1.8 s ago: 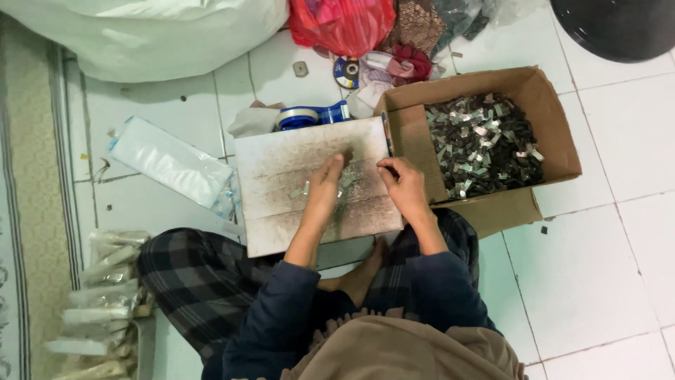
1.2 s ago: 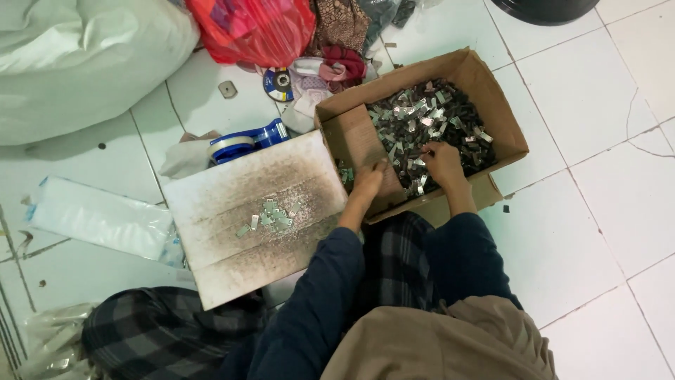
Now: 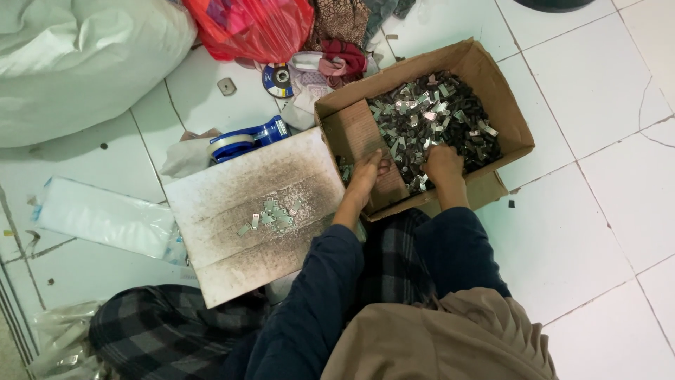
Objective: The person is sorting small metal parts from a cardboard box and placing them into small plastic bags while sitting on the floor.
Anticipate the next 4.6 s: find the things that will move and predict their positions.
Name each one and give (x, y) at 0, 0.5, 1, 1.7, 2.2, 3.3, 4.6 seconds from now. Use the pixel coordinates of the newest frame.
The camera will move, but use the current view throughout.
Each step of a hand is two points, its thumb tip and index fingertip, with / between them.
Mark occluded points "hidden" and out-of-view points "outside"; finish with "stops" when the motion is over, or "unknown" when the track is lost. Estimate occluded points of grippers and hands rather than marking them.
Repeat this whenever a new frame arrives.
right hand: (429, 165)/(429, 159) (411, 159)/(410, 153) (422, 157)/(420, 147) (411, 157)/(409, 150) (423, 161)/(418, 152) (425, 149)/(424, 147) (421, 157)/(419, 154)

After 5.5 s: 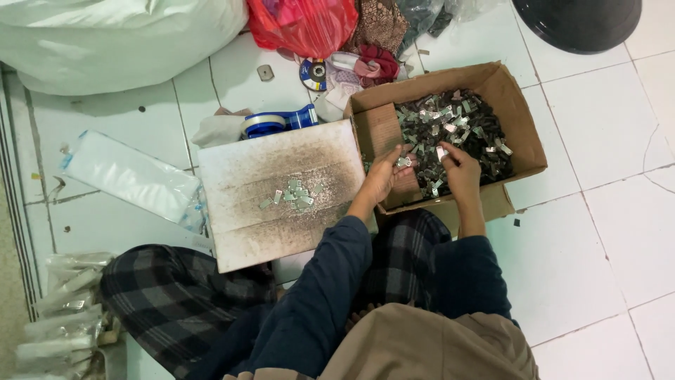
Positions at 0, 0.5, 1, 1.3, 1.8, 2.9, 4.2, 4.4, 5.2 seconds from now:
pack of clear plastic bags: (135, 179) (135, 179) (135, 179) (135, 179) (135, 179) (135, 179) (126, 168) (119, 168) (119, 168)
handful of small metal plates: (404, 161) (400, 168) (315, 190) (297, 193) hidden hidden hidden hidden hidden
left hand: (399, 142)/(407, 144) (392, 149)/(403, 149) (302, 182)/(323, 175) (260, 197)/(272, 185) (242, 209)/(255, 193) (220, 213)/(217, 206) (186, 179)/(191, 180) (176, 179)/(181, 178) (204, 192)/(194, 165)
right hand: (444, 160)/(441, 144) (443, 163)/(442, 153) (358, 185)/(354, 174) (321, 192)/(312, 177) (309, 196)/(298, 182) (214, 220)/(205, 223) (208, 177)/(209, 177) (200, 179)/(201, 178) (200, 160)/(202, 151)

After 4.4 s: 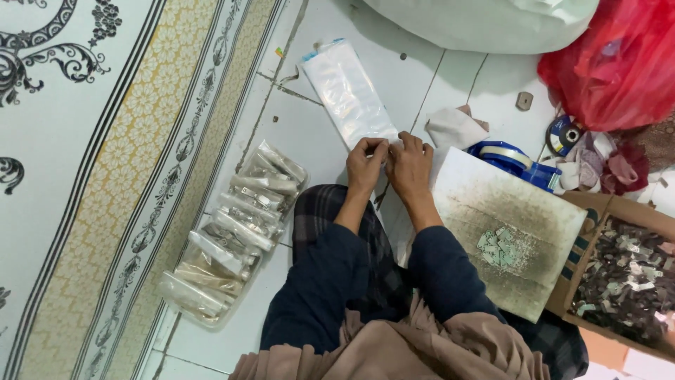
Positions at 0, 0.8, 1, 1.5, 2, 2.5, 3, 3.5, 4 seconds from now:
small clear plastic bag: hidden (424, 167) (448, 185) (452, 257) (447, 268) (446, 264) (463, 295) (463, 301) (505, 306)
pack of clear plastic bags: (349, 100) (355, 103) (354, 103) (362, 108) (375, 118) (431, 156) stops
left hand: (384, 145)/(383, 144) (391, 171)/(402, 141) (389, 160)/(397, 137) (394, 153)/(391, 148) (395, 168)/(385, 155) (432, 253)/(434, 217) (445, 315)/(457, 284) (449, 307)/(468, 286) (486, 293)/(520, 277)
right hand: (391, 154)/(392, 154) (452, 163)/(461, 158) (484, 204)/(498, 198) (461, 276)/(481, 259) (457, 285)/(470, 270) (466, 291)/(472, 285) (439, 311)/(441, 303) (463, 309)/(465, 310) (480, 238)/(484, 235)

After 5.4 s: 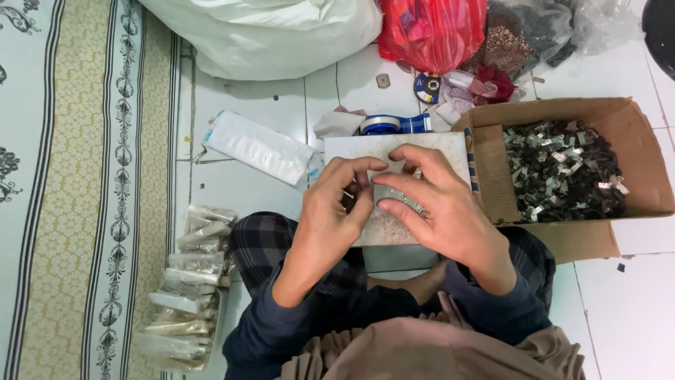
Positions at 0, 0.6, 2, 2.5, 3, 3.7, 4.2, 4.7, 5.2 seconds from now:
small clear plastic bag: (378, 188) (368, 188) (368, 173) (371, 173) (387, 168) (373, 168) (375, 173) (394, 175) (379, 173)
left hand: (364, 187)/(382, 163) (344, 167)/(361, 140) (344, 162)/(356, 132) (345, 164)/(360, 133) (364, 161)/(380, 136) (342, 159)/(357, 126) (345, 167)/(361, 136) (368, 170)/(385, 145) (352, 161)/(368, 131)
right hand: (382, 198)/(378, 179) (402, 165)/(400, 157) (399, 181)/(398, 174) (399, 202)/(399, 198) (435, 174)/(440, 166) (403, 182)/(403, 176) (400, 200)/(403, 195) (420, 180)/(425, 174) (402, 197)/(405, 190)

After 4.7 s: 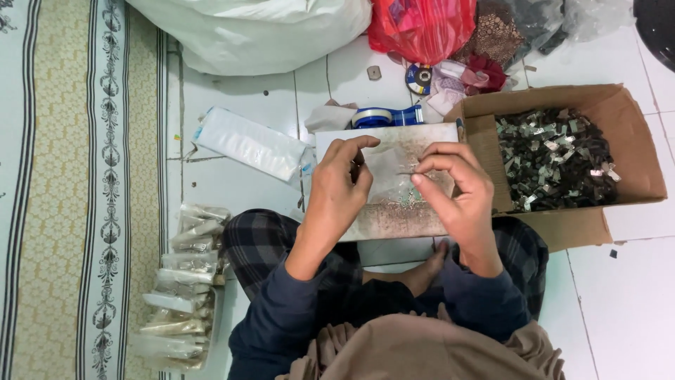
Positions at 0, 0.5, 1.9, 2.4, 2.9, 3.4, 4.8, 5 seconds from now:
small clear plastic bag: (386, 171) (370, 169) (369, 167) (369, 159) (375, 155) (364, 159) (379, 172) (381, 168)
left hand: (359, 166)/(375, 140) (342, 158)/(357, 127) (341, 153)/(355, 124) (338, 150)/(353, 121) (345, 149)/(359, 123) (336, 154)/(350, 123) (350, 156)/(363, 130) (350, 156)/(365, 125)
right hand: (411, 176)/(417, 169) (397, 193)/(400, 185) (389, 185)/(387, 173) (390, 184)/(391, 178) (394, 150)/(393, 133) (385, 190)/(390, 179) (395, 187)/(395, 176) (396, 186)/(401, 174)

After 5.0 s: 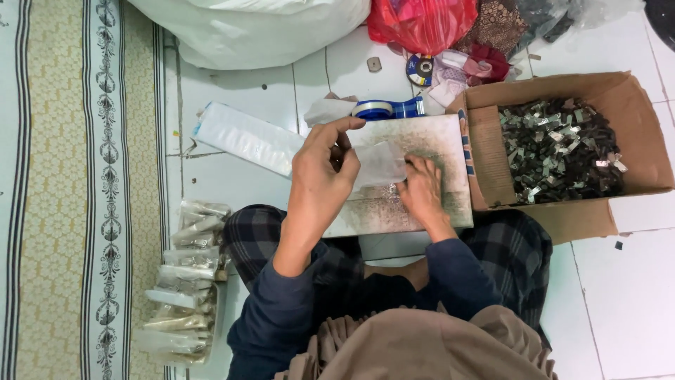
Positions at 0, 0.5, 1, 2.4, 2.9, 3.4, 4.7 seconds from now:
small clear plastic bag: (378, 165) (379, 162) (384, 159) (381, 149) (378, 153) (381, 150) (383, 158)
left hand: (346, 153)/(360, 121) (350, 153)/(365, 125) (353, 148)/(367, 121) (350, 145)/(362, 119) (348, 142)/(362, 114) (352, 140)/(365, 111) (351, 147)/(365, 117)
right hand: (396, 182)/(401, 170) (395, 185)/(401, 173) (423, 159)/(423, 155) (408, 140)/(403, 131) (400, 184)/(402, 173) (424, 165)/(428, 157) (414, 176)/(417, 170)

